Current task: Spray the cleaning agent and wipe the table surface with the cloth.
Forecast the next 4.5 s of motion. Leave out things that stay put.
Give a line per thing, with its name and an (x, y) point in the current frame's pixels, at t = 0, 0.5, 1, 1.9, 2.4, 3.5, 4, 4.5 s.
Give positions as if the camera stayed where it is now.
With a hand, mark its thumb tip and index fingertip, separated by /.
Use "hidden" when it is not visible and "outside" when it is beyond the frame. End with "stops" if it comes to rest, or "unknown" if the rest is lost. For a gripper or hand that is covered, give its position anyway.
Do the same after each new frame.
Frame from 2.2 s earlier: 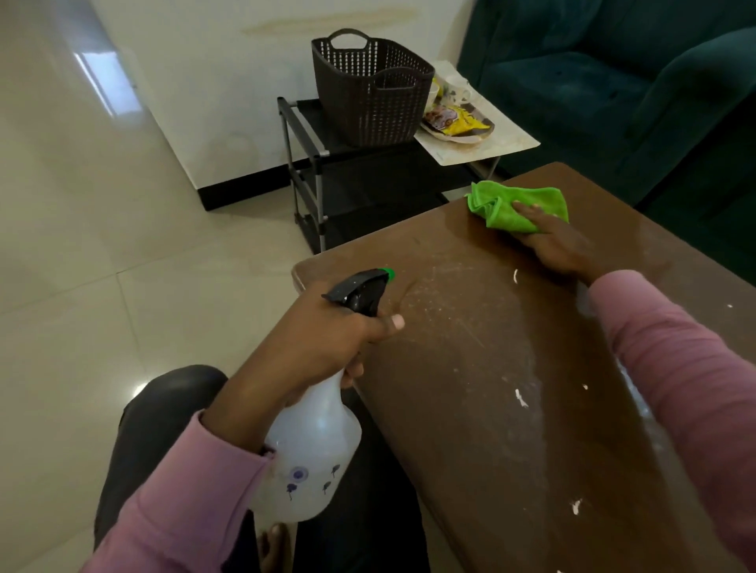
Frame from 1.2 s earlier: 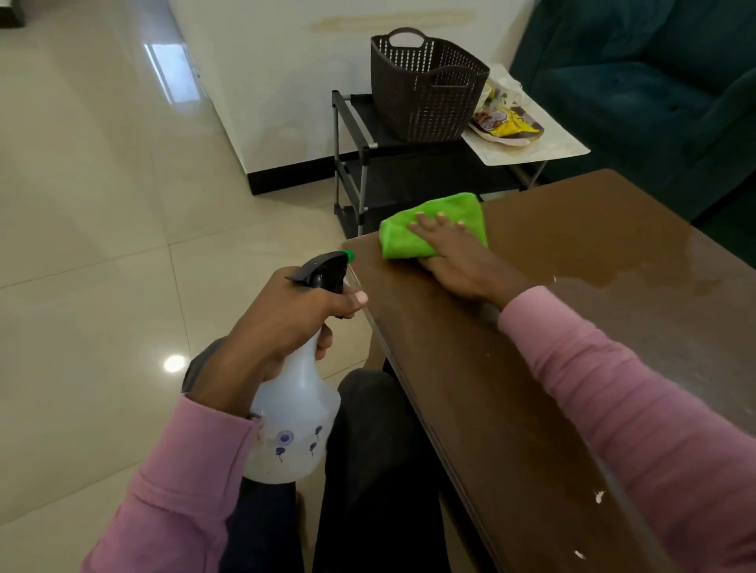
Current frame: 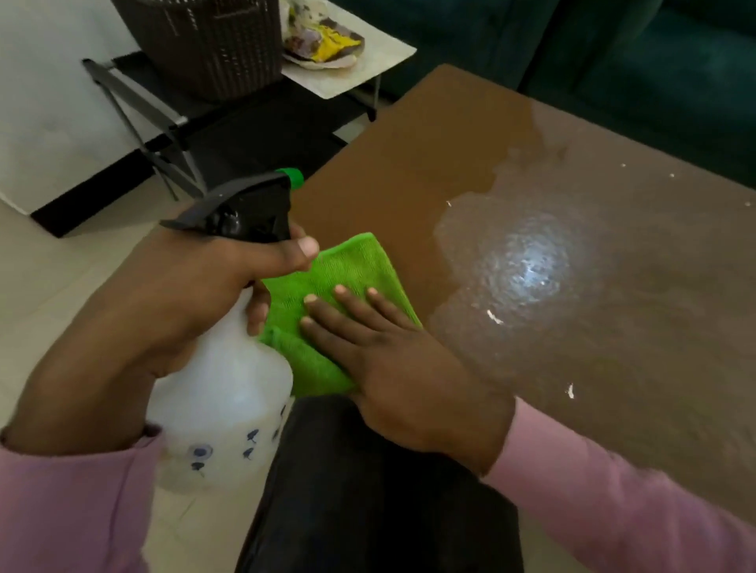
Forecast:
white spray bottle with black trigger head: hidden hidden (301, 347) (358, 495) (391, 290) (376, 243) (380, 244) (384, 244)
green microfiber cloth: (337, 310) (380, 327) (492, 356) outside (555, 382) (563, 313) (624, 333) (605, 317)
right hand: (352, 374)/(309, 310) (359, 392)/(353, 318) (460, 419)/(467, 340) (730, 572)/outside (497, 415)/(527, 345) (512, 334)/(544, 281) (577, 369)/(597, 309) (566, 367)/(572, 308)

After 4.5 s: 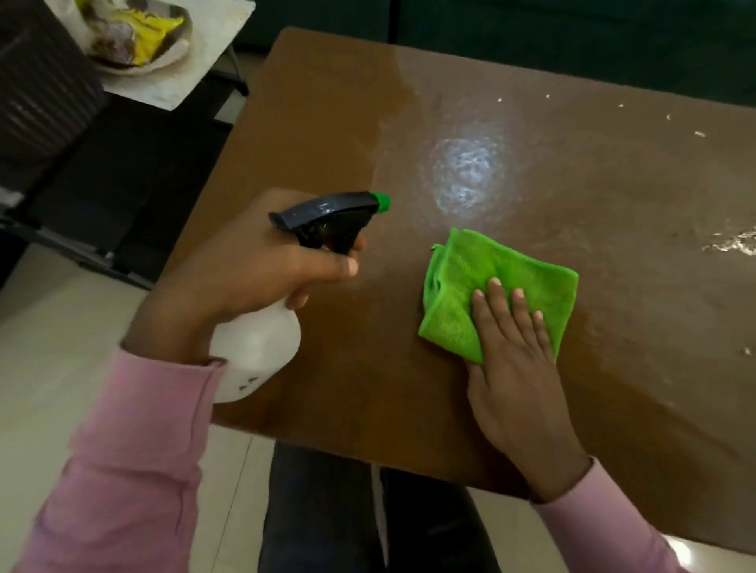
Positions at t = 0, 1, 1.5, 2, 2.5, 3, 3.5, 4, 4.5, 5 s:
white spray bottle with black trigger head: (262, 325) (229, 337) (182, 262) (206, 218) (217, 204) (222, 205) (236, 209) (263, 196) (328, 167) (316, 158)
green microfiber cloth: (499, 298) (526, 292) (400, 242) (373, 215) (399, 190) (475, 184) (532, 175) (504, 186) (509, 176) (494, 112)
left hand: (359, 270)/(354, 233) (344, 262)/(340, 239) (287, 177)/(277, 179) (275, 141)/(284, 136) (273, 135)/(284, 121) (278, 134)/(290, 124) (297, 137)/(306, 130) (332, 133)/(342, 128) (410, 87)/(395, 94) (364, 69)/(366, 70)
right hand: (472, 360)/(472, 291) (467, 338)/(508, 273) (350, 282)/(381, 225) (329, 257)/(348, 200) (353, 227)/(374, 173) (423, 214)/(452, 170) (483, 205)/(509, 161) (468, 227)/(481, 184) (457, 203)/(482, 162) (464, 149)/(483, 102)

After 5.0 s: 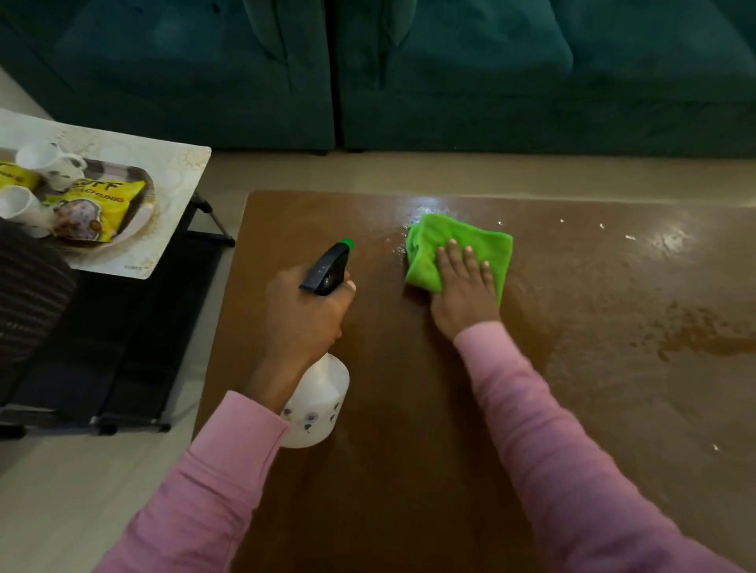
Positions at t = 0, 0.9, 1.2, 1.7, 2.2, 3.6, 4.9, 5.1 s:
white spray bottle with black trigger head: (319, 376) (318, 376) (314, 378) (364, 412) (407, 458) outside (590, 564) (592, 548)
green microfiber cloth: (458, 254) (405, 210) (512, 211) (524, 223) (549, 309) (627, 548) outside (686, 540)
left hand: (347, 279)/(350, 284) (337, 281)/(338, 280) (336, 286)/(338, 280) (405, 325)/(409, 320) (450, 364)/(457, 360) outside (691, 495)/(677, 489) (689, 472)/(670, 472)
right hand: (439, 289)/(446, 244) (392, 242)/(393, 199) (494, 231)/(494, 195) (511, 251)/(506, 212) (545, 348)/(533, 294) outside/(577, 514) outside outside/(653, 512)

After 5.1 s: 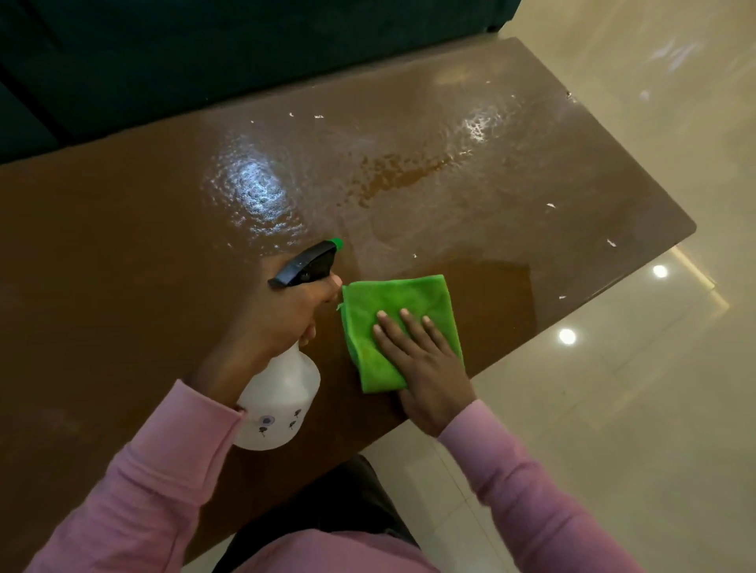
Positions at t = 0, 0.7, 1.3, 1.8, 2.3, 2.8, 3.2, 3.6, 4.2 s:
white spray bottle with black trigger head: (283, 372) (273, 349) (277, 313) (266, 319) (237, 332) (229, 335) (235, 311) (252, 302) (249, 297)
green microfiber cloth: (400, 331) (452, 273) (376, 327) (364, 239) (368, 199) (364, 172) (380, 158) (332, 176) (334, 160)
left hand: (334, 274)/(331, 282) (328, 254)/(324, 257) (346, 237)/(337, 245) (310, 220)/(292, 242) (265, 226)/(257, 249) (259, 229)/(245, 254) (269, 215)/(268, 218) (282, 210)/(279, 217) (275, 208)/(272, 214)
right hand: (403, 382)/(379, 324) (465, 320)/(442, 268) (357, 375)/(352, 319) (347, 282)/(329, 235) (355, 237)/(339, 196) (350, 209)/(335, 169) (380, 195)/(364, 156) (344, 207)/(312, 178) (342, 194)/(316, 158)

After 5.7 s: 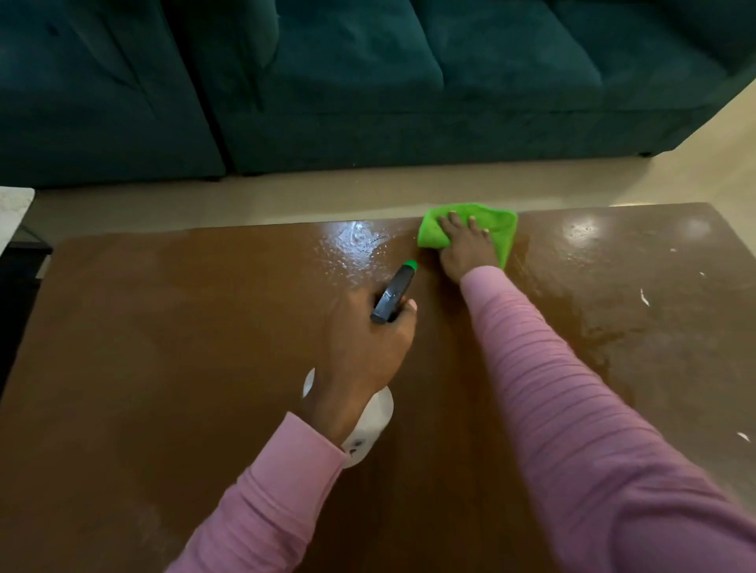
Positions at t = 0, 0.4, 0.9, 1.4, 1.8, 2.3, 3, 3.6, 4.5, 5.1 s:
white spray bottle with black trigger head: (372, 404) (370, 399) (365, 410) (368, 410) (409, 433) (510, 456) (508, 475) (502, 513) (602, 561) (656, 565)
green microfiber cloth: (469, 232) (492, 229) (531, 243) (521, 272) (534, 269) (573, 308) (653, 336) (712, 373) (690, 530) (752, 551)
left hand: (409, 299)/(396, 323) (410, 291)/(394, 317) (410, 301)/(400, 320) (419, 307)/(406, 323) (450, 335)/(448, 337) (550, 356)/(551, 362) (549, 368)/(557, 376) (576, 416)/(549, 430) (672, 459)/(655, 461) (722, 474)/(702, 480)
right hand: (447, 249)/(442, 216) (487, 258)/(479, 218) (536, 277)/(523, 235) (537, 315)/(511, 265) (526, 302)/(511, 258) (571, 346)/(547, 297) (663, 384)/(635, 328) (704, 417)/(697, 370) outside/(670, 517) outside/(730, 540)

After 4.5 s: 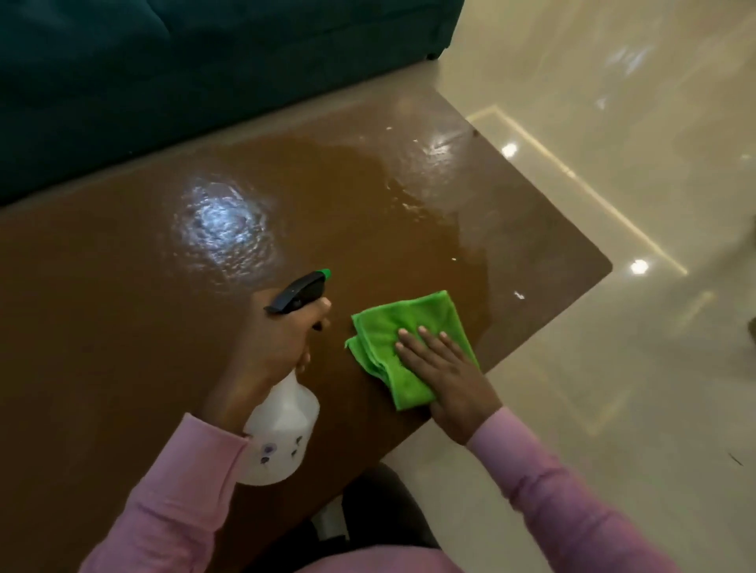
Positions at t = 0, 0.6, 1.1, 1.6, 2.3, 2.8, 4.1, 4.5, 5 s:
white spray bottle with black trigger head: (283, 404) (335, 385) (356, 374) (401, 301) (413, 280) (378, 275) (380, 233) (398, 217) (393, 228)
green microfiber cloth: (411, 347) (464, 341) (471, 317) (482, 314) (494, 294) (459, 229) (493, 164) (414, 86) (410, 83)
left hand: (323, 297)/(325, 305) (381, 292)/(378, 303) (402, 287)/(396, 300) (456, 231)/(452, 237) (468, 220)/(461, 218) (418, 194)/(409, 203) (391, 156)/(390, 165) (390, 148)/(390, 163) (386, 152)/(383, 168)
right hand: (430, 397)/(398, 345) (478, 385)/(450, 341) (489, 361)/(455, 315) (496, 352)/(468, 314) (499, 335)/(477, 289) (464, 266)/(435, 229) (506, 195)/(478, 168) (424, 107)/(413, 84) (410, 106)/(396, 81)

